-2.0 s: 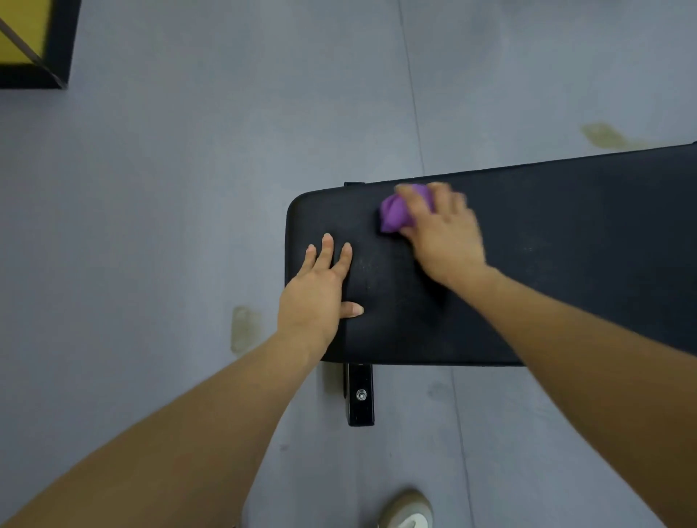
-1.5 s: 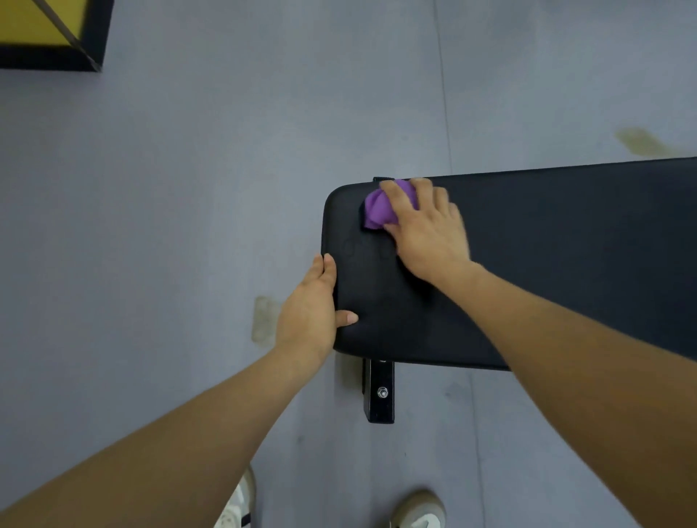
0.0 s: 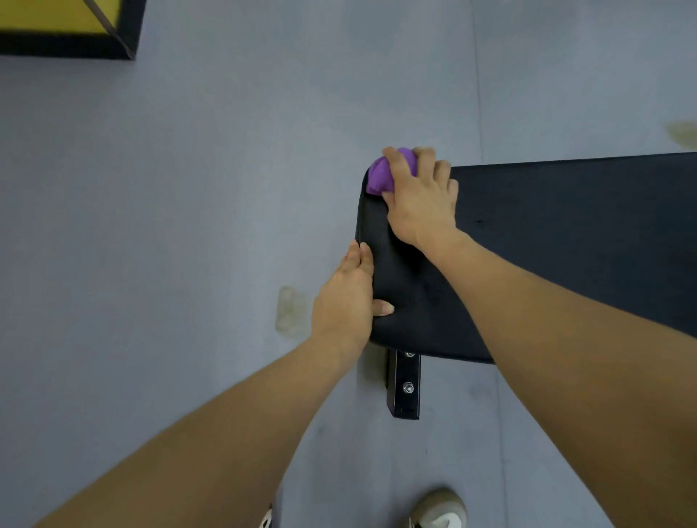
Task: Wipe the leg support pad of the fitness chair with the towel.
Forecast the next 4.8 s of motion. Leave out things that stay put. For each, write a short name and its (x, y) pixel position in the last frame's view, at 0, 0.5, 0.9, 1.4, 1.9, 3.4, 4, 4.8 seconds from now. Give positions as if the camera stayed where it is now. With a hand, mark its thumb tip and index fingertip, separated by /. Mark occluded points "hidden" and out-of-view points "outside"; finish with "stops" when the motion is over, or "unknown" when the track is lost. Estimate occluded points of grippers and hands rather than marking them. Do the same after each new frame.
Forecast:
purple towel with black trim: (392, 172) (409, 229) (409, 266) (403, 287) (443, 287) (449, 230) (366, 333) (647, 415)
left hand: (380, 296)/(364, 232) (379, 322)/(359, 267) (375, 323)/(358, 277) (372, 317)/(356, 282) (370, 318)/(354, 282) (378, 320)/(358, 269) (336, 328)/(332, 295) (557, 382)/(556, 332)
right hand: (387, 187)/(391, 143) (414, 247)/(407, 205) (412, 291)/(413, 245) (405, 319)/(411, 269) (432, 319)/(452, 273) (445, 246)/(467, 201) (382, 343)/(351, 314) (668, 445)/(645, 383)

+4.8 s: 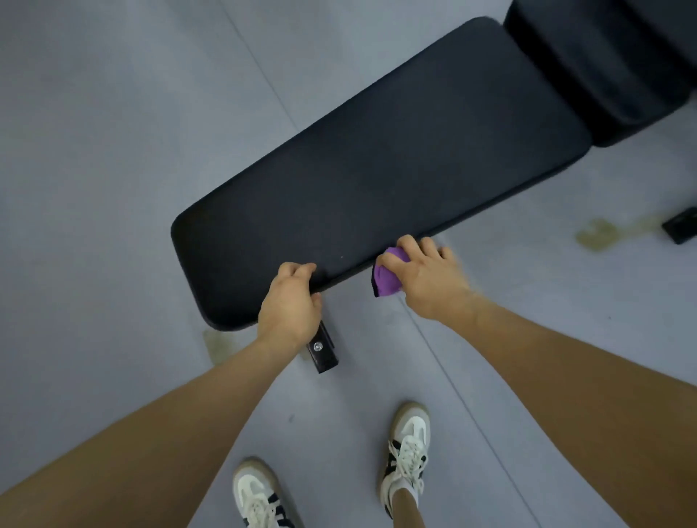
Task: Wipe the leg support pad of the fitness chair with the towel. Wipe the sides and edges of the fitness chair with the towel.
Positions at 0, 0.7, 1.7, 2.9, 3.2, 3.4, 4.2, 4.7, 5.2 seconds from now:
purple towel with black trim: (390, 272) outside outside outside outside outside outside outside outside
left hand: (315, 285)/(309, 255) (679, 119)/(673, 99) outside outside outside outside outside outside outside
right hand: (408, 282)/(381, 254) outside outside outside outside outside outside outside outside

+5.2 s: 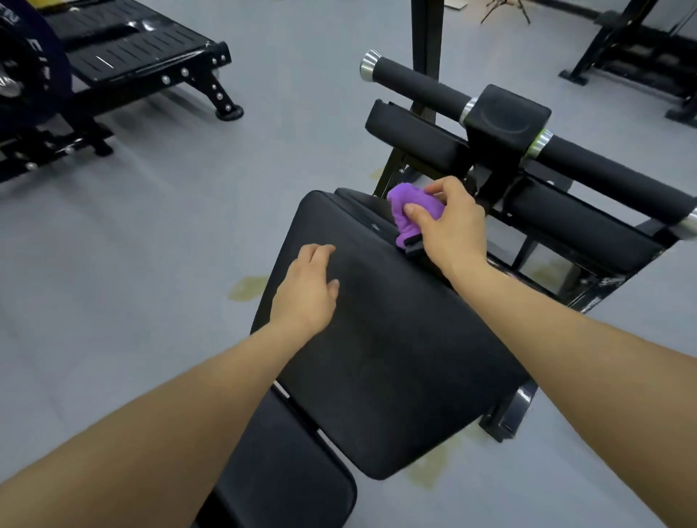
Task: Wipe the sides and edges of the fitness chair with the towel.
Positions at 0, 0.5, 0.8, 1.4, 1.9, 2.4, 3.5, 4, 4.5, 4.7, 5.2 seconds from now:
purple towel with black trim: (413, 213) (389, 234) (320, 190) (344, 203) (387, 234) (392, 237) (423, 253) (426, 259) (453, 270) (393, 228) (508, 308)
left hand: (333, 272)/(328, 240) (324, 222)/(319, 190) (325, 223)/(323, 187) (324, 222)/(321, 192) (323, 222)/(319, 192) (331, 224)/(320, 193) (343, 239)/(366, 205) (347, 239)/(367, 205) (346, 238)/(367, 205) (347, 238)/(367, 204) (412, 252)/(414, 235)
right hand: (409, 199)/(423, 189) (391, 235)/(390, 214) (323, 180)/(328, 173) (346, 195)/(351, 191) (391, 224)/(398, 226) (396, 230)/(402, 229) (430, 242)/(434, 242) (434, 248)/(442, 247) (461, 258)/(469, 264) (395, 220)/(402, 217) (514, 305)/(519, 306)

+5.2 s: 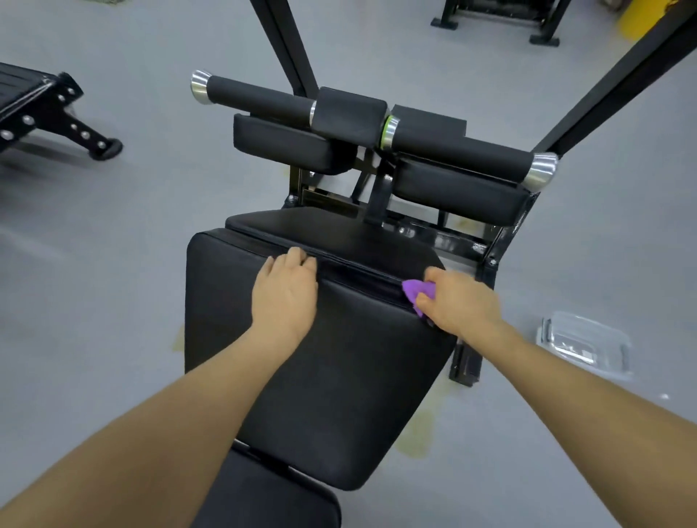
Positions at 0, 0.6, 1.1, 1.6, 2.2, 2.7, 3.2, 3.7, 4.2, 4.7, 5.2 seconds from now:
purple towel with black trim: (419, 294) (417, 293) (454, 354) (435, 380) (358, 493) outside outside outside outside outside outside
left hand: (312, 273)/(311, 254) (360, 282)/(354, 286) (370, 333)/(362, 301) (357, 456)/(346, 422) outside outside outside stops
right hand: (423, 291)/(428, 288) (425, 290)/(421, 276) (460, 349)/(454, 342) (437, 383)/(437, 356) (362, 502)/(360, 479) outside outside outside outside outside outside

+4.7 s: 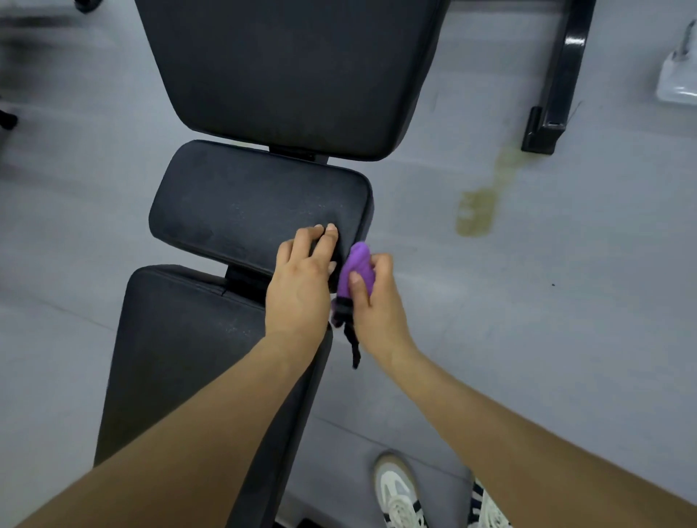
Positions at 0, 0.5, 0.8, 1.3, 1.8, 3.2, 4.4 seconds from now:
purple towel with black trim: (354, 277) (359, 253) (332, 322) (375, 451) (340, 489) (302, 389) (327, 341)
left hand: (324, 257)/(324, 217) (322, 254)/(325, 215) (307, 324)/(298, 285) outside/(234, 497) outside (269, 508)/(259, 511) (272, 506)/(266, 509)
right hand: (349, 270)/(350, 269) (360, 250)/(365, 251) (334, 312)/(341, 311) (371, 447)/(374, 430) (344, 490)/(342, 468) (310, 397)/(318, 374) (332, 340)/(320, 330)

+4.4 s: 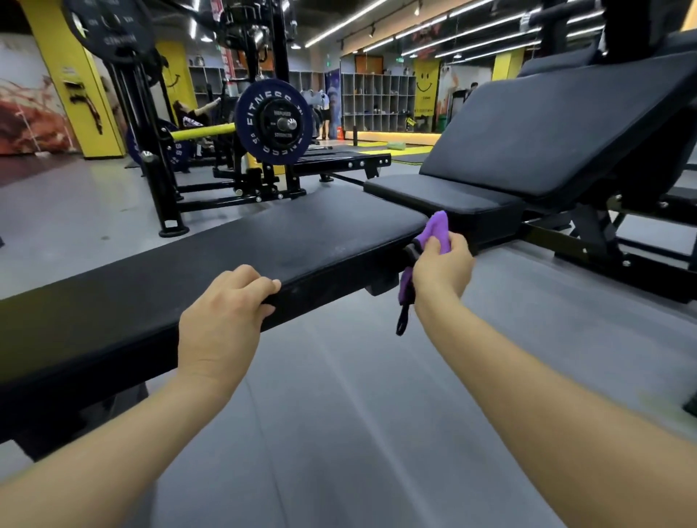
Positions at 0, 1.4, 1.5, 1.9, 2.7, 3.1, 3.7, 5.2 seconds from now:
purple towel with black trim: (427, 248) (322, 284) (327, 277) (334, 279) (266, 321) (256, 312) (159, 349) (133, 376)
left hand: (263, 315)/(271, 294) (194, 343)/(228, 300) (195, 344)/(230, 301) (194, 344)/(231, 300) (205, 337)/(231, 297) (138, 372)/(174, 319) (65, 407)/(86, 352) outside
right hand: (436, 240)/(430, 236) (328, 288)/(331, 276) (337, 290)/(340, 272) (341, 307)/(340, 278) (269, 347)/(246, 321) (261, 337)/(245, 310) (163, 381)/(138, 350) (141, 388)/(136, 360)

